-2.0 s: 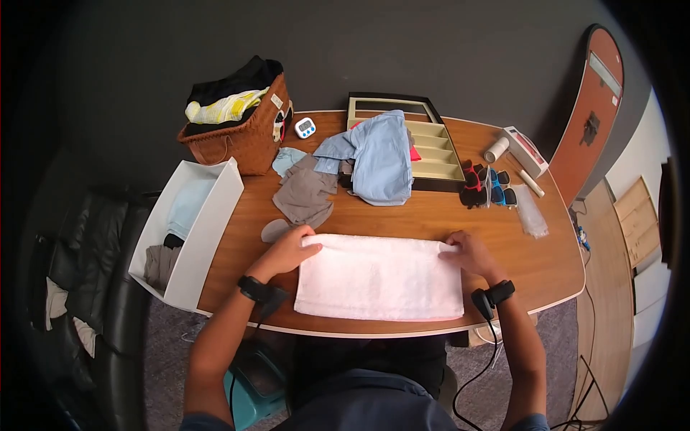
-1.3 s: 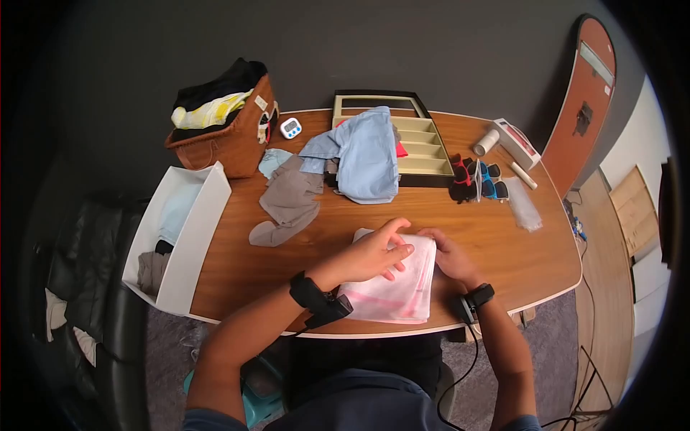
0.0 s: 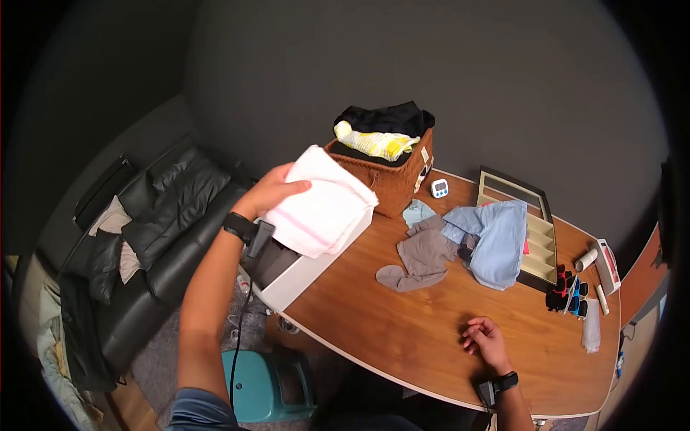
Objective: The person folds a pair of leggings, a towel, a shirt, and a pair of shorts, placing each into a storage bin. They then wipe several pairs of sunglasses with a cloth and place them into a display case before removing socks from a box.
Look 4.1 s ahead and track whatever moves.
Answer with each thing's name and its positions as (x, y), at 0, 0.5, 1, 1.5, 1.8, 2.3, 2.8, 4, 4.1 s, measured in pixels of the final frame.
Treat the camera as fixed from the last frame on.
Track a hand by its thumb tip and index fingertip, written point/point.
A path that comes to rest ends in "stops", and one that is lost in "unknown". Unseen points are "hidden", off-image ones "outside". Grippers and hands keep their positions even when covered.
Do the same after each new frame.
gray sheer leggings: (420, 259) (420, 259) (420, 259) (443, 291) (445, 317) (459, 327) (440, 328) (470, 339) (470, 334)
left hand: (311, 184)/(314, 174) (310, 203)/(306, 188) (391, 217)/(391, 211) (452, 287)/(452, 287) (473, 260)/(479, 257) (414, 266)/(411, 264) (442, 313)/(443, 301) (376, 302)/(385, 298) (365, 296)/(375, 291)
right hand: (469, 332)/(469, 324) (468, 334)/(468, 328) (471, 333)/(465, 330) (474, 328)/(471, 318) (453, 334)/(465, 302) (485, 322)/(480, 318) (485, 315)/(482, 302) (559, 361)/(561, 352) (563, 365)/(565, 356)

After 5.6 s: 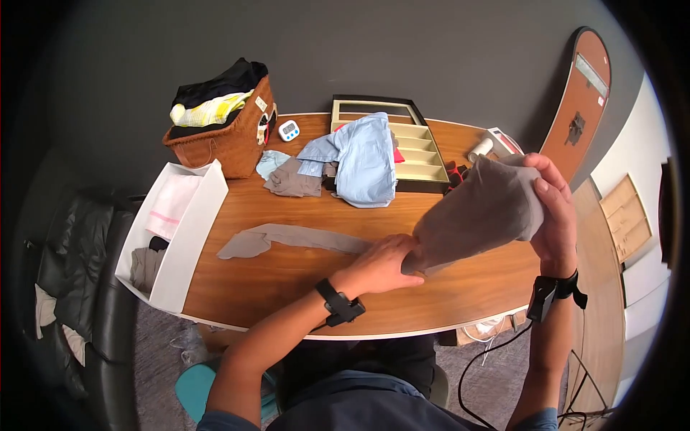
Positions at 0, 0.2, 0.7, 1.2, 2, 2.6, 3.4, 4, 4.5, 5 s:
gray sheer leggings: (447, 232) (445, 234) (425, 226) (429, 262) (381, 245) (384, 264) (326, 264) (326, 269) (327, 246) (411, 234)
left hand: (418, 274)/(416, 249) (394, 255)/(394, 248) (329, 193)/(326, 185) (409, 270)/(404, 257) (317, 233)/(314, 234) (360, 275)/(356, 267) (315, 258)/(312, 261) (305, 256)/(303, 260) (301, 245)/(300, 237) (360, 276)/(358, 270)
right hand: (539, 179)/(526, 160) (565, 174)/(552, 156) (521, 210)/(515, 197) (517, 228)/(515, 195) (488, 248)/(484, 248) (479, 265)/(476, 263) (475, 273)/(475, 266) (354, 284)/(349, 267) (357, 243)/(357, 242) (510, 135)/(489, 130)

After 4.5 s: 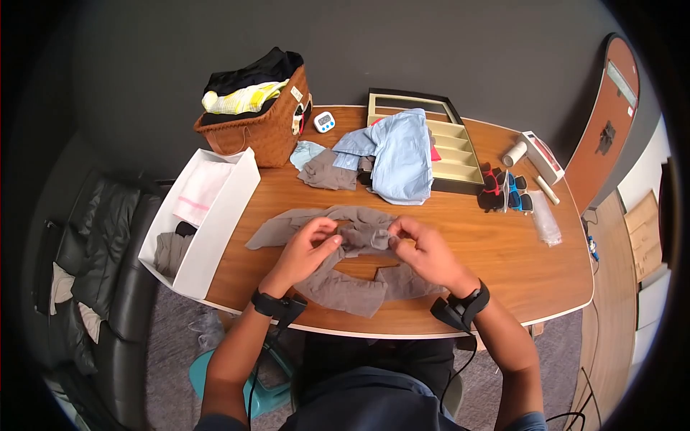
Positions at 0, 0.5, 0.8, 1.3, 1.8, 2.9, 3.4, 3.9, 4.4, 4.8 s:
gray sheer leggings: (361, 242) (450, 237) (467, 234) (409, 238) (431, 265) (423, 259) (411, 251) (389, 251) (385, 250) (379, 272)
left hand: (334, 239)/(334, 231) (393, 274)/(390, 269) (366, 276)/(369, 275) (248, 232)/(254, 225) (264, 246)/(265, 232) (247, 216)/(249, 222) (267, 242)/(261, 233) (258, 255)/(252, 246) (243, 246)/(242, 244) (239, 263)/(241, 259)
right hand: (393, 242)/(393, 240) (555, 144)/(534, 137) (619, 164)/(605, 151) (593, 242)/(581, 237) (555, 277)/(563, 266) (571, 254)/(568, 259) (547, 266)/(551, 256) (459, 254)/(465, 235) (455, 247)/(457, 243) (469, 281)/(468, 275)

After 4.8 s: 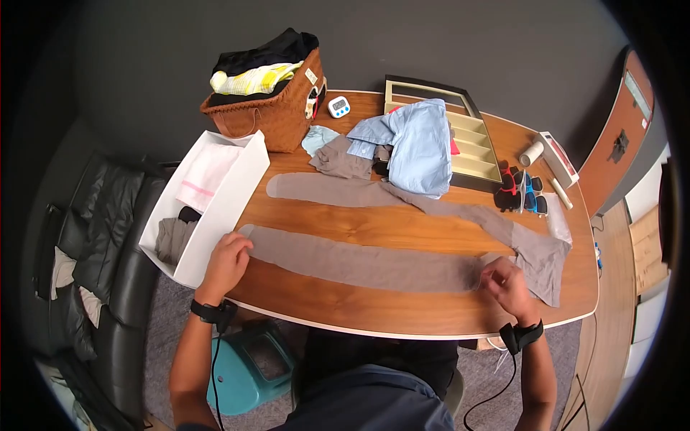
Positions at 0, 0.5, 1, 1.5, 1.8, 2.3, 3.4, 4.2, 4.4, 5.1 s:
gray sheer leggings: (394, 269) (418, 268) (407, 264) (418, 266) (431, 270) (424, 270) (399, 268) (435, 271) (433, 270) (385, 264)
left hand: (245, 254)/(247, 249) (260, 252)/(261, 242) (276, 194)/(277, 189) (273, 196)/(271, 198) (263, 197)/(263, 195) (236, 237)/(236, 233) (241, 225)/(237, 225) (280, 229)/(278, 214) (388, 256)/(394, 249) (364, 230)/(370, 220)
right hand: (484, 283)/(483, 277) (523, 271)/(524, 264) (563, 242)/(570, 228) (559, 249)/(559, 245) (567, 250)/(566, 249) (561, 296)/(560, 291) (572, 279)/(573, 273) (590, 269)/(594, 252) (550, 263)/(553, 235) (433, 293)/(424, 278)

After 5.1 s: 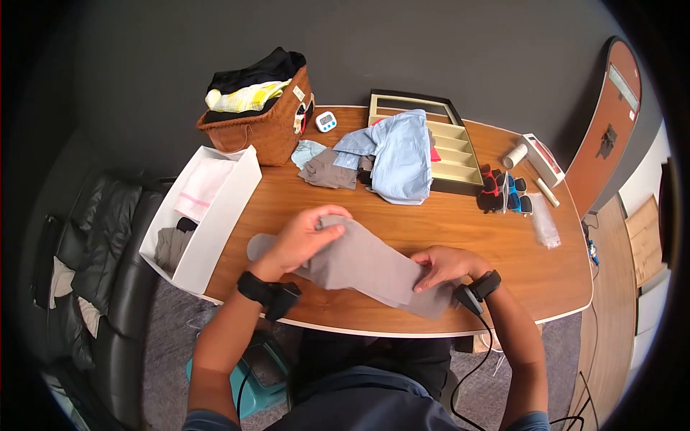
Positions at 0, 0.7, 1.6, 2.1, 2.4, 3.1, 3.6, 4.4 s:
gray sheer leggings: (367, 264) (353, 266) (376, 270) (387, 278) (393, 279) (417, 280) (361, 285) (402, 280)
left hand: (344, 231)/(350, 222) (282, 227)/(286, 221) (298, 227)/(300, 220) (314, 240)/(314, 233) (321, 241)/(320, 233) (339, 270)/(337, 254) (334, 252)/(335, 246) (379, 287)/(382, 280)
right hand: (416, 291)/(407, 278) (432, 274)/(432, 273) (455, 267)/(454, 267) (473, 300)/(476, 291) (481, 298)/(485, 292) (512, 273)/(516, 267) (388, 278)/(382, 255) (435, 262)/(441, 255)

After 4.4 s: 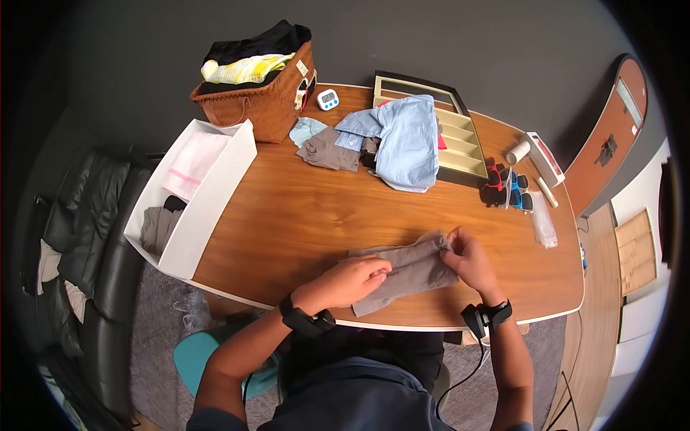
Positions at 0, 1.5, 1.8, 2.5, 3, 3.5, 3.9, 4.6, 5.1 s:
gray sheer leggings: (408, 272) (153, 212) (153, 225) stops
gray sheer leggings: (327, 152) (327, 152) (327, 152) (327, 152) (340, 172) (363, 219) (369, 223) (509, 274) (465, 231)
left hand: (383, 278)/(386, 270) (152, 193)/(160, 184) (144, 214)/(139, 198) (287, 168)/(287, 151) (331, 151)/(332, 144) (355, 184)/(370, 175) (336, 218)/(333, 201) (400, 271)/(412, 259) (328, 222)/(333, 219)
right hand: (441, 254)/(447, 247) (365, 266)/(363, 252) (367, 262)/(364, 252) (418, 258)/(409, 258) (421, 254)/(414, 251) (390, 232)/(379, 223) (422, 234)/(423, 232) (610, 264)/(605, 227) (583, 228)/(574, 197)

